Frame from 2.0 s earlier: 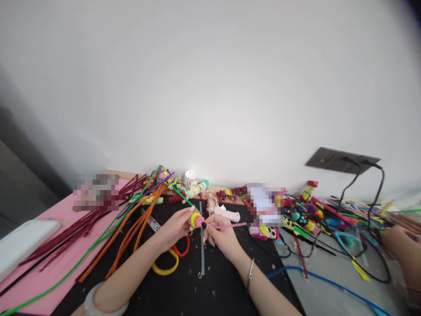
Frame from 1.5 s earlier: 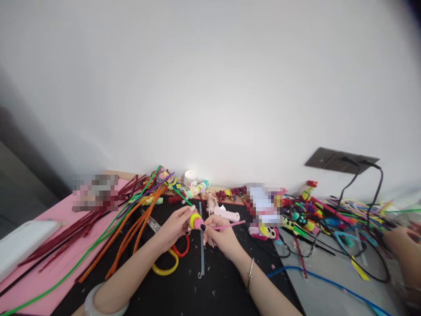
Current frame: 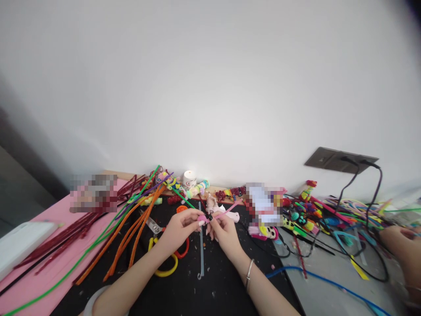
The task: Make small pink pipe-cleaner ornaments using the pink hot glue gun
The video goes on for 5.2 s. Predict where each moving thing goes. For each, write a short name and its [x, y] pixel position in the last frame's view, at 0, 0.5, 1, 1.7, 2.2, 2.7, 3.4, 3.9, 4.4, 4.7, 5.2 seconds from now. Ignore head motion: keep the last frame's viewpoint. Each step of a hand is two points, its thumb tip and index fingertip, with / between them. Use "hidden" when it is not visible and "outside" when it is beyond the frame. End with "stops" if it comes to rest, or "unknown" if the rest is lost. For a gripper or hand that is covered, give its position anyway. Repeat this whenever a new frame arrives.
pink coiled pipe cleaner: [202, 219] [203, 224] [204, 225] [204, 230] [200, 221] [192, 211] [191, 208] [191, 209] [194, 211] stops
left hand: [207, 223]/[204, 217] [208, 226]/[205, 223] [209, 226]/[204, 224] [209, 232]/[205, 231] [206, 220]/[200, 216] [198, 209]/[192, 209] [194, 205]/[191, 205] [195, 207]/[190, 205] [197, 208]/[193, 208] stops
right hand: [206, 215]/[208, 222] [206, 215]/[211, 228] [207, 217]/[214, 230] [209, 216]/[214, 229] [220, 215]/[216, 211] [222, 217]/[221, 203] [216, 213]/[221, 218] [216, 215]/[220, 221] stops

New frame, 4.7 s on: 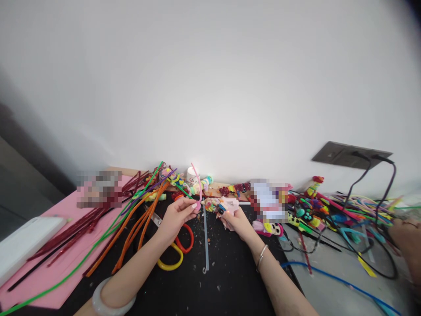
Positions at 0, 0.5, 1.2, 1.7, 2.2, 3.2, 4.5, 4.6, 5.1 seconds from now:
pink coiled pipe cleaner: [198, 206] [198, 207] [196, 203] [196, 203] [198, 205] [199, 206] [198, 205] [200, 207] [208, 225]
left hand: [201, 205]/[197, 204] [201, 204]/[197, 204] [199, 204]/[196, 202] [199, 203]/[196, 202] [200, 205]/[197, 203] [202, 206]/[198, 205] [200, 205]/[198, 204] [202, 207]/[200, 206] [207, 223]/[209, 227]
right hand: [218, 212]/[222, 218] [219, 212]/[223, 217] [217, 213]/[222, 220] [217, 217]/[222, 221] [219, 212]/[224, 217] [220, 210]/[225, 217] [228, 210]/[226, 197] [229, 213]/[225, 198] [222, 211]/[223, 217]

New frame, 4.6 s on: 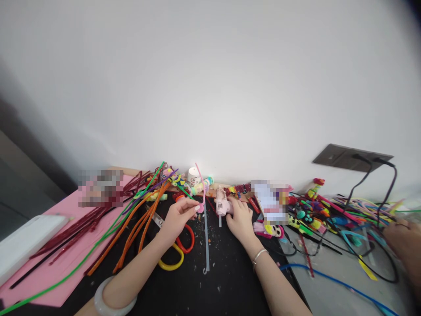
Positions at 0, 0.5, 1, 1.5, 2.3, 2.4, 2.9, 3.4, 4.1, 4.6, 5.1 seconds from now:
pink coiled pipe cleaner: [201, 208] [208, 226] [203, 213] [202, 212] [205, 212] [205, 212] [206, 212] [206, 211] stops
left hand: [202, 207]/[200, 207] [208, 224]/[209, 227] [203, 212]/[203, 213] [202, 210]/[201, 210] [207, 212]/[201, 209] [206, 211]/[201, 207] [205, 213]/[202, 207] [205, 214]/[206, 214] [206, 217]/[206, 219] [208, 219]/[207, 222] [209, 219]/[206, 222]
right hand: [230, 214]/[225, 199] [223, 212]/[223, 218] [219, 218]/[221, 227] [212, 223]/[209, 232] [209, 221]/[202, 225] [209, 221]/[201, 224] [211, 219]/[201, 221] [212, 218]/[203, 219] [209, 217]/[205, 222] [207, 218]/[208, 220] [209, 218]/[211, 220]

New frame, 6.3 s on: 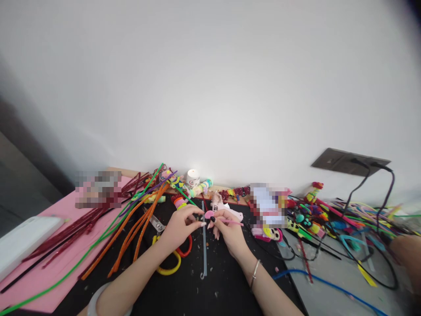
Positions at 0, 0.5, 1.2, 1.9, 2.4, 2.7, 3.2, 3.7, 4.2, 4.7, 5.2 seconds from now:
pink coiled pipe cleaner: [209, 215] [204, 222] [203, 223] [205, 231] [205, 225] [206, 225] [206, 228] [206, 229] [203, 219] [197, 210] [196, 208]
left hand: [203, 222]/[205, 216] [200, 220]/[208, 222] [201, 221]/[206, 223] [204, 234]/[208, 233] [209, 235]/[212, 224] [208, 226]/[212, 217] [210, 230]/[207, 226] [211, 231]/[208, 228] [208, 221]/[202, 218] [201, 208]/[196, 207] [200, 207]/[196, 206]
right hand: [210, 217]/[212, 218] [207, 224]/[209, 224] [206, 222]/[209, 224] [210, 215]/[218, 229] [213, 213]/[218, 227] [213, 213]/[219, 227] [212, 213]/[218, 227] [213, 212]/[219, 227] [228, 211]/[226, 205] [225, 215]/[224, 202] [218, 215]/[221, 214]

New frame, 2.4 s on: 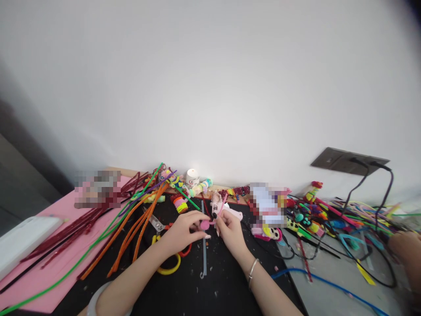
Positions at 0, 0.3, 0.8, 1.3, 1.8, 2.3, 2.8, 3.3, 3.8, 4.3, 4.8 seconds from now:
pink coiled pipe cleaner: [205, 225] [206, 224] [206, 227] [206, 228] [203, 219] [197, 209] [196, 208] [197, 209] [197, 209] [196, 207] [195, 206]
left hand: [209, 235]/[212, 223] [208, 226]/[211, 216] [210, 229]/[207, 226] [211, 230]/[207, 227] [208, 221]/[202, 218] [201, 207]/[196, 207] [200, 206]/[196, 205] [201, 208]/[197, 206] [201, 209]/[197, 207] [200, 206]/[195, 205] [199, 205]/[195, 204]
right hand: [213, 212]/[218, 226] [212, 212]/[218, 227] [212, 213]/[218, 227] [213, 212]/[219, 227] [228, 211]/[226, 204] [225, 214]/[224, 202] [218, 214]/[221, 213] [217, 216]/[222, 217] [217, 216]/[223, 219] [217, 217]/[221, 219] [216, 221]/[217, 219]

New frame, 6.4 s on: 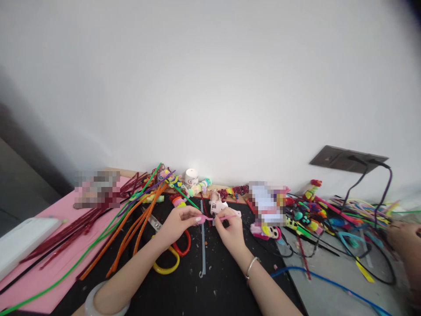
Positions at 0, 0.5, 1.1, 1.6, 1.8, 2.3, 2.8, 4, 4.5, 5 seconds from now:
left hand: [205, 219]/[202, 218] [203, 215]/[200, 213] [204, 213]/[199, 211] [206, 216]/[199, 211] [206, 218]/[199, 212] stops
right hand: [215, 214]/[217, 224] [213, 220]/[213, 230] [208, 221]/[204, 228] [207, 222]/[202, 226] [206, 222]/[201, 227] [206, 220]/[201, 224] stops

